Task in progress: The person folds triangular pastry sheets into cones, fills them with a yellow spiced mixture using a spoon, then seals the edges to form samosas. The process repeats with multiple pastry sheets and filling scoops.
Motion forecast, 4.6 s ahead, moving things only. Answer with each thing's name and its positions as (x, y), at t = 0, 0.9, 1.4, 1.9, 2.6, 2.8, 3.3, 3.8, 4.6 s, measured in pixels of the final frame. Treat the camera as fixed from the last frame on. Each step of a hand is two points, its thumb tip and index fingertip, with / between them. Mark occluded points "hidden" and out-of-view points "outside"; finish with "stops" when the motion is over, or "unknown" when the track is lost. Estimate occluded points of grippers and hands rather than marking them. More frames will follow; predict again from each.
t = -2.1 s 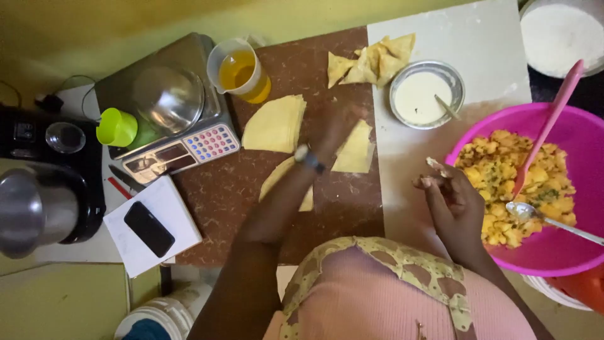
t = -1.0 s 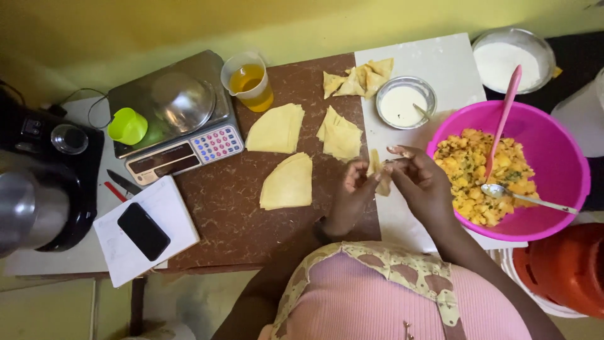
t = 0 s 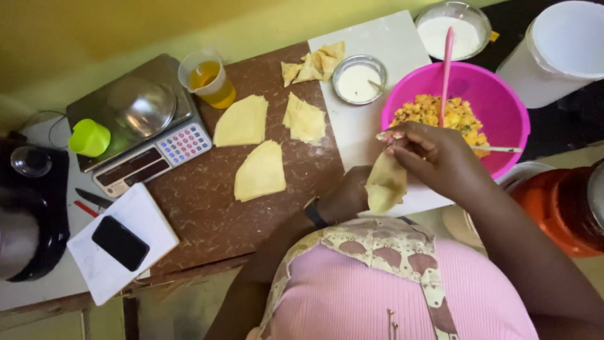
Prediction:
folded pastry cone: (385, 181) (394, 143) (401, 148) (438, 156) (447, 161) (455, 158) (453, 160) (440, 168) (382, 164)
long metal spoon: (486, 148) (486, 148) (486, 148) hidden hidden hidden hidden hidden (450, 140)
left hand: (375, 172)/(380, 155) (409, 150)/(393, 118) (435, 140)/(423, 121) (421, 161)/(414, 132) (477, 176)/(473, 150) (487, 185)/(486, 155) (492, 172)/(489, 140) (471, 169)/(469, 148) (401, 147)/(410, 145)
right hand: (393, 153)/(387, 135) (417, 160)/(418, 148) (444, 168)/(443, 159) (467, 127)/(462, 116) (475, 125)/(464, 109) (485, 116)/(473, 102) (492, 154)/(479, 146) (480, 176)/(451, 144) (478, 157)/(476, 153)

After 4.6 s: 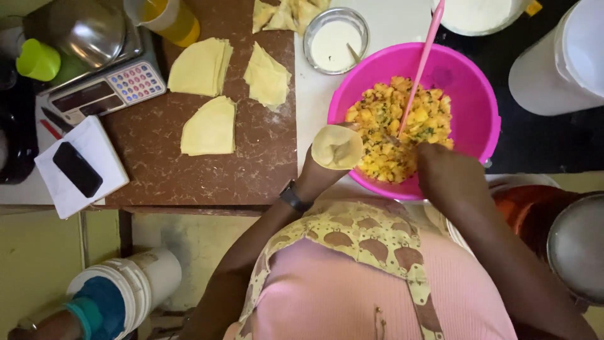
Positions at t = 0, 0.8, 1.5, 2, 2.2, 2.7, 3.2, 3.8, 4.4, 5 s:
folded pastry cone: (337, 147) (335, 144) (362, 142) (366, 134) (367, 134) (367, 137) (375, 140) (376, 125) (365, 136) (345, 134)
long metal spoon: (400, 144) (397, 164) (419, 124) (407, 81) (443, 93) (420, 119) (414, 115) (434, 99) (418, 121) (394, 140)
left hand: (346, 139)/(356, 139) (351, 164)/(351, 135) (385, 173)/(382, 124) (396, 162)/(385, 126) (396, 150)/(386, 121) (376, 127)/(381, 118) (391, 154)/(373, 111) (391, 154)/(391, 121) (390, 149)/(387, 120) (365, 152)/(355, 125)
right hand: (421, 170)/(423, 164) (411, 165)/(402, 162) (425, 135)/(415, 138) (425, 95)/(401, 101) (434, 100)/(428, 102) (400, 122)/(415, 127) (391, 120)/(402, 124) (409, 103)/(421, 113) (399, 135)/(414, 141) (402, 162)/(398, 150)

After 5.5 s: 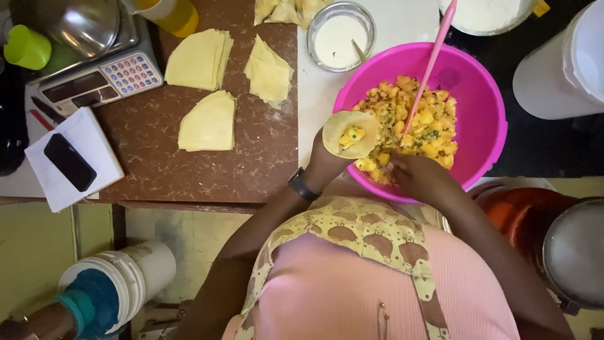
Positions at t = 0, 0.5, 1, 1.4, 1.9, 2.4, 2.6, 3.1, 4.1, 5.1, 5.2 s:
folded pastry cone: (350, 135) (362, 133) (373, 136) (374, 130) (373, 123) (379, 140) (384, 133) (373, 134) (371, 122) stops
long metal spoon: (389, 167) (424, 133) (420, 138) (443, 137) (395, 158) (426, 126) (436, 117) (444, 121) (408, 158) (428, 145) (404, 152)
left hand: (366, 138)/(354, 109) (382, 156)/(374, 119) (387, 161)/(380, 113) (403, 141)/(390, 103) (402, 140)/(385, 108) (406, 165)/(398, 128) (403, 162)/(397, 116) (395, 153)/(388, 121) (389, 139)/(380, 106) (396, 141)/(384, 109) (396, 136)/(378, 99)
right hand: (394, 172)/(389, 168) (429, 144)/(427, 137) (427, 145)/(426, 134) (429, 134)/(445, 136) (403, 150)/(408, 144) (409, 127)/(421, 129) (421, 116)/(439, 118) (431, 121)/(448, 124) (403, 162)/(407, 167) (413, 139)/(426, 144) (395, 155)/(405, 148)

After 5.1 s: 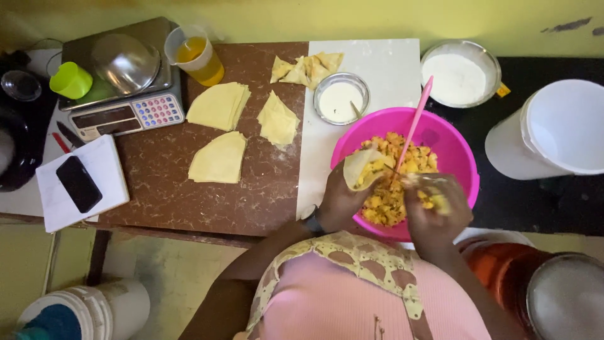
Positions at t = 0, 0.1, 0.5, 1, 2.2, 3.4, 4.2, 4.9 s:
folded pastry cone: (365, 168) (367, 166) (364, 163) (375, 178) (376, 170) (342, 168) (339, 170) (336, 171)
long metal spoon: (413, 183) (394, 189) (374, 194) (412, 165) (429, 163) (384, 179) (383, 190) (368, 187)
left hand: (387, 179)/(377, 152) (387, 175)/(373, 144) (382, 175)/(370, 147) (395, 198)/(396, 158) (383, 192)/(381, 164) (351, 185)/(346, 160) (349, 186)/(342, 161) (343, 187)/(335, 162)
right hand: (401, 178)/(412, 183) (386, 192)/(394, 186) (378, 195)/(375, 193) (411, 163)/(417, 174) (423, 159)/(432, 167) (390, 201)/(389, 192) (385, 195)/(378, 190) (375, 207)/(370, 195)

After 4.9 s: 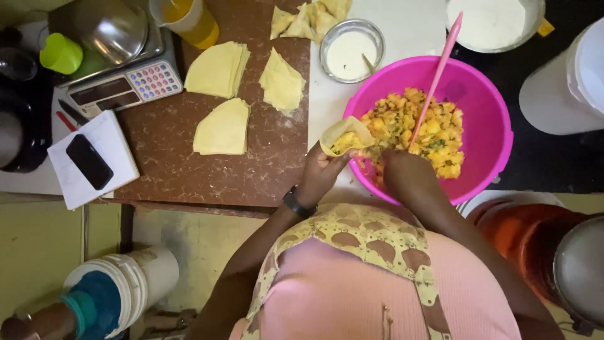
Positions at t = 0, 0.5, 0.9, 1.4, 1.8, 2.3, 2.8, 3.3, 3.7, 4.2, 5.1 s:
folded pastry cone: (345, 138) (347, 138) (348, 139) (349, 141) (352, 140) (354, 141) (353, 140) (352, 141) (347, 139) (330, 131) (333, 138)
long metal spoon: (382, 154) (389, 155) (392, 160) (416, 156) (412, 172) (409, 178) (411, 185) (415, 162) (407, 154) (426, 130) (387, 148)
left hand: (354, 155)/(345, 128) (355, 155)/(348, 126) (359, 153)/(352, 124) (361, 156)/(353, 127) (361, 156)/(353, 126) (364, 154)/(357, 124) (363, 156)/(356, 128) (360, 154)/(356, 127) (360, 154)/(351, 123) (343, 145)/(335, 121) (347, 154)/(333, 124)
right hand: (390, 175)/(385, 162) (397, 178)/(391, 166) (398, 182)/(398, 173) (426, 171)/(422, 164) (427, 185)/(426, 188) (423, 186)/(420, 192) (420, 192)/(419, 193) (425, 177)/(422, 161) (419, 169)/(416, 157) (436, 148)/(430, 134) (386, 154)/(391, 151)

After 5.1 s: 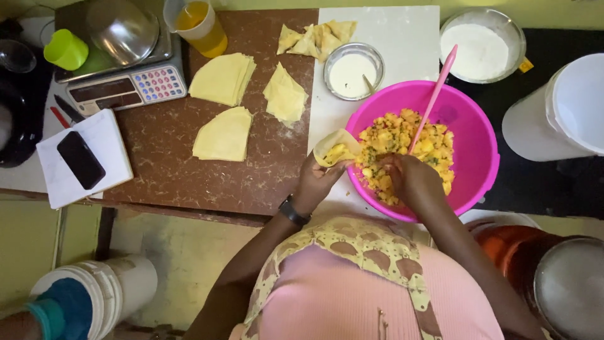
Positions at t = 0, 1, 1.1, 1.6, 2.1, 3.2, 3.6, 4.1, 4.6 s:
folded pastry cone: (336, 149) (336, 151) (338, 151) (357, 155) (363, 155) (382, 156) (383, 160) (319, 153) (307, 167)
long metal spoon: (385, 162) (388, 153) (400, 152) (393, 159) (402, 157) (411, 186) (401, 200) (392, 173) (364, 182)
left hand: (349, 166)/(337, 136) (349, 168)/(337, 138) (351, 170)/(340, 139) (370, 175)/(365, 141) (374, 173)/(370, 144) (391, 167)/(389, 143) (394, 171)/(391, 146) (324, 146)/(331, 135) (312, 190)/(313, 159)
right hand: (384, 168)/(388, 165) (391, 157)/(389, 157) (406, 159)/(401, 154) (409, 171)/(403, 159) (417, 168)/(407, 158) (404, 183)/(408, 176) (399, 197)/(397, 189) (386, 173)/(388, 182) (361, 182)/(355, 187)

